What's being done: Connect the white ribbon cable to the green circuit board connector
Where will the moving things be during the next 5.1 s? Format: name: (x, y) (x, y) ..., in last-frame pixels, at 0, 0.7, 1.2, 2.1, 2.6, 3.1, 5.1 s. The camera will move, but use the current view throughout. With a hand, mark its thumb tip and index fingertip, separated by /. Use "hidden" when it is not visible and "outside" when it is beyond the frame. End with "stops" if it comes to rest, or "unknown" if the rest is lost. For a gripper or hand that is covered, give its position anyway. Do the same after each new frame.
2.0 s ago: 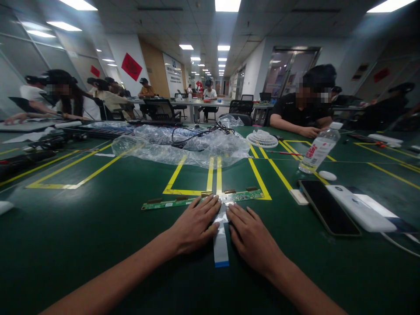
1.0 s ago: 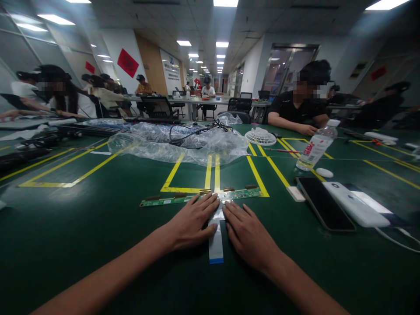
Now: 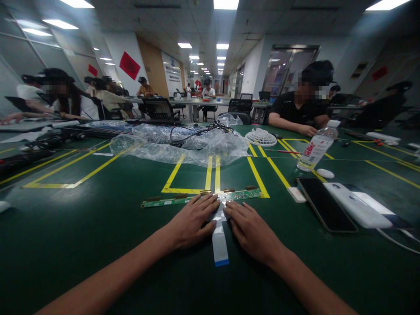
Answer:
long green circuit board: (202, 198) (201, 199) (196, 200) (104, 204) (82, 202) (76, 204) hidden
white ribbon cable with blue tip: (219, 234) (218, 236) (217, 234) (134, 203) (121, 198) (128, 199) (224, 228)
left hand: (218, 223)/(223, 201) (215, 220)/(221, 202) (213, 217)/(215, 200) (124, 203)/(115, 202) (111, 198)/(100, 200) (123, 201)/(120, 192) unknown
right hand: (233, 223)/(221, 208) (237, 218)/(228, 212) (237, 217)/(229, 213) (238, 218)/(229, 213) (238, 219)/(229, 215) (238, 219)/(229, 214) (234, 224)/(228, 207)

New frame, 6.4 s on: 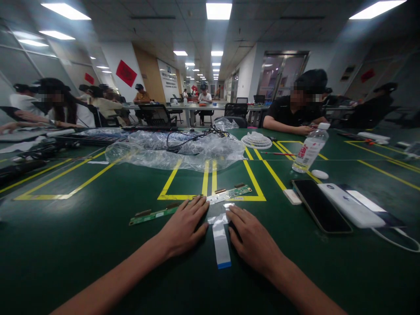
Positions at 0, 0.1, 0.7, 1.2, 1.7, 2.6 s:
long green circuit board: (194, 204) (200, 204) (201, 205) (201, 205) (202, 205) (179, 209)
white ribbon cable with blue tip: (220, 237) (221, 238) (222, 239) (224, 238) (224, 238) (203, 239)
left hand: (208, 224)/(211, 202) (216, 225)/(218, 203) (216, 227)/(221, 205) (213, 228)/(221, 206) (214, 227)/(221, 206) (196, 222)/(199, 207)
right hand: (231, 230)/(224, 211) (231, 230)/(224, 211) (230, 229)/(225, 211) (232, 227)/(224, 211) (231, 226)/(224, 209) (236, 219)/(229, 210)

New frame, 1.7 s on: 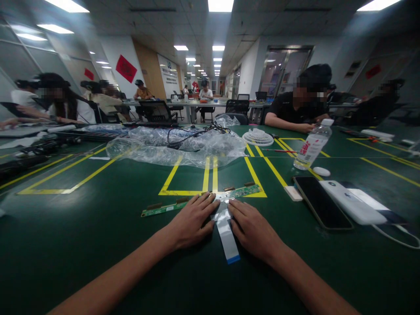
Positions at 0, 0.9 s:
long green circuit board: (203, 200) (180, 205)
white ribbon cable with blue tip: (225, 233) (204, 234)
left hand: (215, 222)/(222, 201) (197, 217)/(200, 202)
right hand: (232, 222)/(225, 205) (237, 214)/(229, 205)

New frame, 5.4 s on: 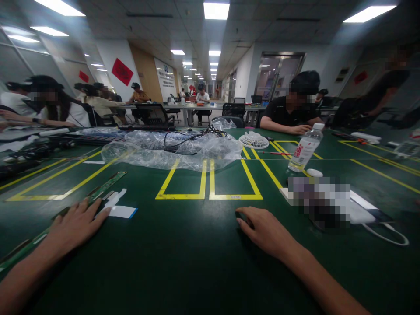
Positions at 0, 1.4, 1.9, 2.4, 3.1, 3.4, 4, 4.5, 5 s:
long green circuit board: (75, 212) (79, 209) (78, 209) (112, 207) (165, 204) (193, 204) stops
white ribbon cable with blue tip: (116, 209) (215, 237) (215, 238) (215, 238) (214, 239) stops
left hand: (107, 214)/(99, 201) (214, 221)/(219, 210) (128, 199)/(121, 191) unknown
right hand: (240, 220)/(235, 213) (230, 227)/(223, 214) (229, 232)/(223, 215) (228, 234)/(221, 214) (226, 235)/(218, 215) (225, 235)/(216, 216) (225, 235)/(217, 215) (225, 233)/(218, 215) (220, 230)/(216, 211)

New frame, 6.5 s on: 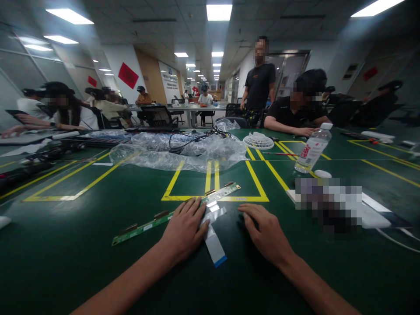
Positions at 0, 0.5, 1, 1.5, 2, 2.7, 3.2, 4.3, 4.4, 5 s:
long green circuit board: (182, 212) (95, 223) (86, 225) (95, 220) (75, 230) (75, 230) (76, 234) (194, 198) stops
white ribbon cable with blue tip: (211, 239) (133, 211) (136, 209) (138, 210) (145, 212) (218, 240) (219, 240) (217, 240) stops
left hand: (209, 220)/(207, 204) (125, 212)/(117, 203) (127, 210)/(113, 202) (129, 210)/(118, 203) (139, 212)/(139, 201) (211, 225)/(217, 209) (130, 207)/(114, 203) (219, 225)/(221, 202) stops
right hand: (245, 215)/(237, 210) (241, 218)/(234, 214) (240, 220)/(233, 215) (240, 219)/(233, 215) (240, 220)/(232, 216) (225, 238)/(223, 215) (226, 238)/(223, 215) (230, 241)/(221, 214) stops

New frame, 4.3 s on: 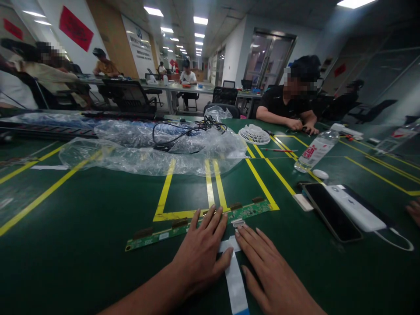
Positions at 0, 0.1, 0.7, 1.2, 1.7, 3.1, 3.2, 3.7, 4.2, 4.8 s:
long green circuit board: (203, 225) (203, 224) (206, 223) (206, 225) (205, 229) (212, 229) (210, 230) (212, 228) (209, 228) hidden
right hand: (247, 266)/(234, 235) (248, 267)/(233, 235) (248, 268)/(232, 237) (247, 269)/(232, 236) (245, 261)/(232, 234) (248, 256)/(233, 231) (248, 256)/(233, 232) (248, 255)/(233, 235) (247, 252)/(233, 233) (247, 250)/(233, 231)

